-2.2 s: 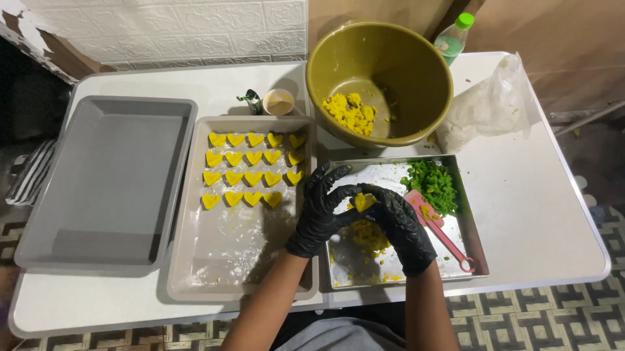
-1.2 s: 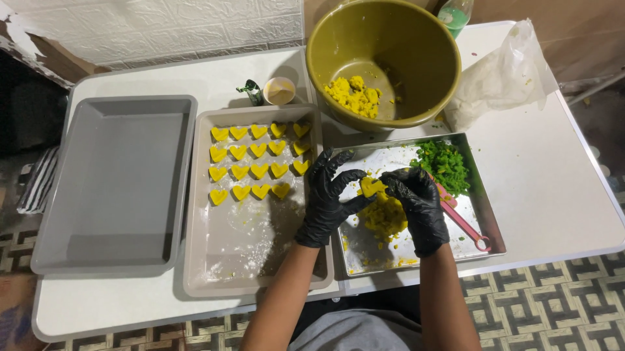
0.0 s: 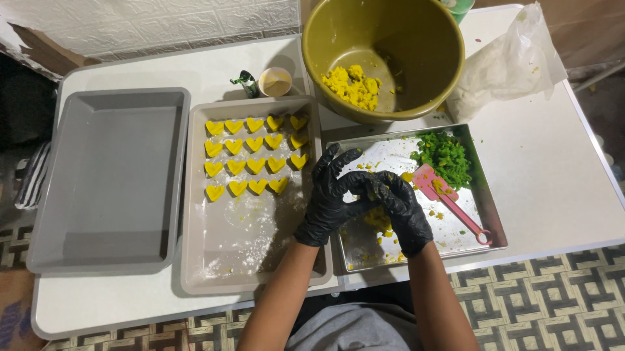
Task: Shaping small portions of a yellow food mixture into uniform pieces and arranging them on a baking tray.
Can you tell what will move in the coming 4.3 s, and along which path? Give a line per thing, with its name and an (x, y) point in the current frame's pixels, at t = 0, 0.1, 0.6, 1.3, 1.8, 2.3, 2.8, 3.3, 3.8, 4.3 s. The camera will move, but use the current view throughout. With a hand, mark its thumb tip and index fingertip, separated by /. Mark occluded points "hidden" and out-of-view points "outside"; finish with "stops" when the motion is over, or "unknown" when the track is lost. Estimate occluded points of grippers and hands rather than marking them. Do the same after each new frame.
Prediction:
metal heart-shaped cutter: (372, 189) (374, 188) (371, 184) (372, 187) (349, 183) (296, 179) stops
yellow dough heart: (374, 188) (374, 188) (371, 183) (372, 186) (349, 182) (295, 179) stops
left hand: (375, 197)/(370, 176) (373, 197)/(367, 172) (371, 193)/(364, 170) (371, 195)/(366, 169) (352, 192)/(347, 168) (301, 191)/(289, 169) (300, 188)/(287, 168) (299, 189)/(288, 171) stops
right hand: (371, 185)/(372, 172) (357, 194)/(361, 169) (371, 189)/(373, 169) (367, 185)/(366, 165) (346, 188)/(345, 168) (300, 204)/(300, 179) (289, 203)/(291, 178) (283, 200)/(293, 179) (301, 211)/(298, 184) (284, 196)/(293, 173)

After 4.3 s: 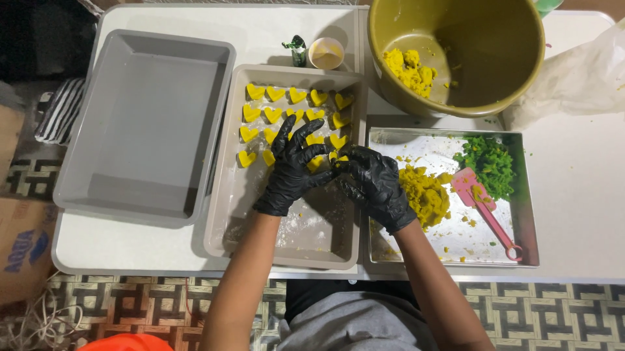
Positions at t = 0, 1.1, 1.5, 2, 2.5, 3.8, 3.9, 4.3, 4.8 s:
right hand: (328, 172)/(340, 150) (330, 175)/(338, 151) (339, 172)/(343, 155) (337, 170)/(341, 158) (337, 173)/(338, 157) (342, 185)/(342, 164) (355, 168)/(354, 150) (344, 176)/(345, 161) (341, 179)/(333, 153)

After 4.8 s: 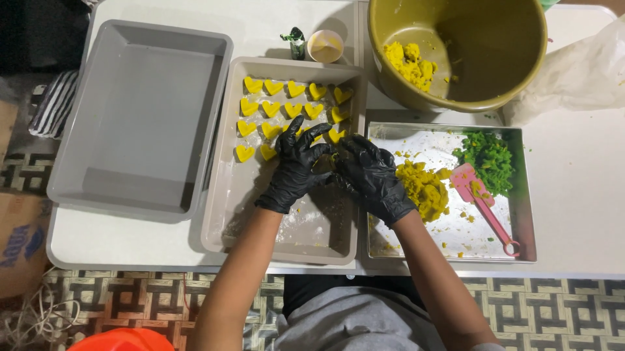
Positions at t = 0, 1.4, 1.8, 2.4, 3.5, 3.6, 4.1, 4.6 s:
metal heart-shaped cutter: (338, 158) (311, 129) (312, 131) (312, 133) (325, 208) (327, 214) stops
left hand: (335, 172)/(331, 152) (318, 138)/(298, 117) (319, 140)/(301, 120) (318, 141)/(301, 122) (368, 215)/(377, 199) (461, 260)/(462, 242) (486, 255)/(488, 248) (472, 255)/(481, 239)
right hand: (339, 174)/(330, 147) (334, 176)/(336, 144) (337, 173)/(334, 143) (333, 175)/(338, 136) (615, 208)/(572, 139) (591, 201)/(553, 139) (595, 200)/(545, 133) (623, 216)/(603, 141)

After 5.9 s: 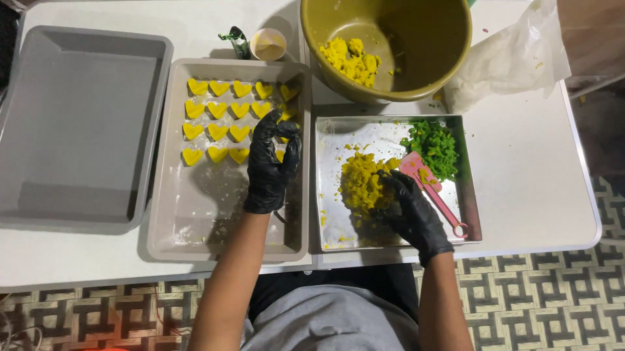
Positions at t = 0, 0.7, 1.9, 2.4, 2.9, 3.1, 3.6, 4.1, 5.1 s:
lump of yellow dough: hidden (386, 182) (400, 172) (385, 178) (465, 152) (412, 165) (409, 173) (400, 161) (404, 167)
left hand: (293, 140)/(280, 118) (291, 135)/(281, 122) (275, 129)/(271, 120) stops
right hand: (380, 217)/(385, 175) (381, 196)/(385, 176) (385, 181)/(395, 159) (371, 196)/(371, 171) (470, 130)/(463, 115) (434, 145)/(410, 132) (428, 150)/(408, 156) (409, 152)/(399, 151) (438, 146)/(389, 140)

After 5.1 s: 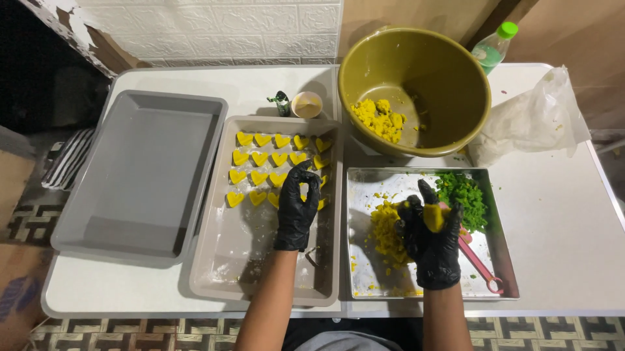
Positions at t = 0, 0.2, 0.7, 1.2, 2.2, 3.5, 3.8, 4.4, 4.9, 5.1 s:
lump of yellow dough: (433, 217) (427, 226) (427, 217) (420, 215) (440, 212) (412, 199) (444, 225) (438, 213) (409, 210) (427, 218)
right hand: (466, 200)/(416, 191) (444, 198)/(434, 217) (438, 208)/(420, 202) (452, 197)/(417, 188) (459, 196)/(434, 194) (432, 190)/(415, 189) (467, 206)/(448, 200) (464, 199)/(439, 187) (423, 197)/(410, 189) (442, 201)/(420, 192)

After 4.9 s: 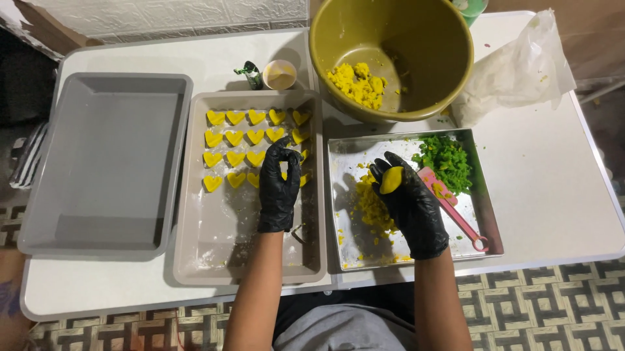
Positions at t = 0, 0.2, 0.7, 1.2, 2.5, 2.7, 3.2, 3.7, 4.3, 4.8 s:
lump of yellow dough: (392, 179) (410, 186) (399, 172) (421, 195) (409, 177) (423, 190) (419, 182) (398, 174) (403, 179) (423, 190)
right hand: (404, 165)/(392, 157) (425, 167)/(402, 159) (416, 159)/(403, 155) (443, 168)/(427, 180) (424, 162)/(399, 156) (438, 168)/(428, 179) (438, 167)/(416, 160) (405, 165)/(400, 155) (431, 162)/(405, 158) (447, 168)/(419, 174)

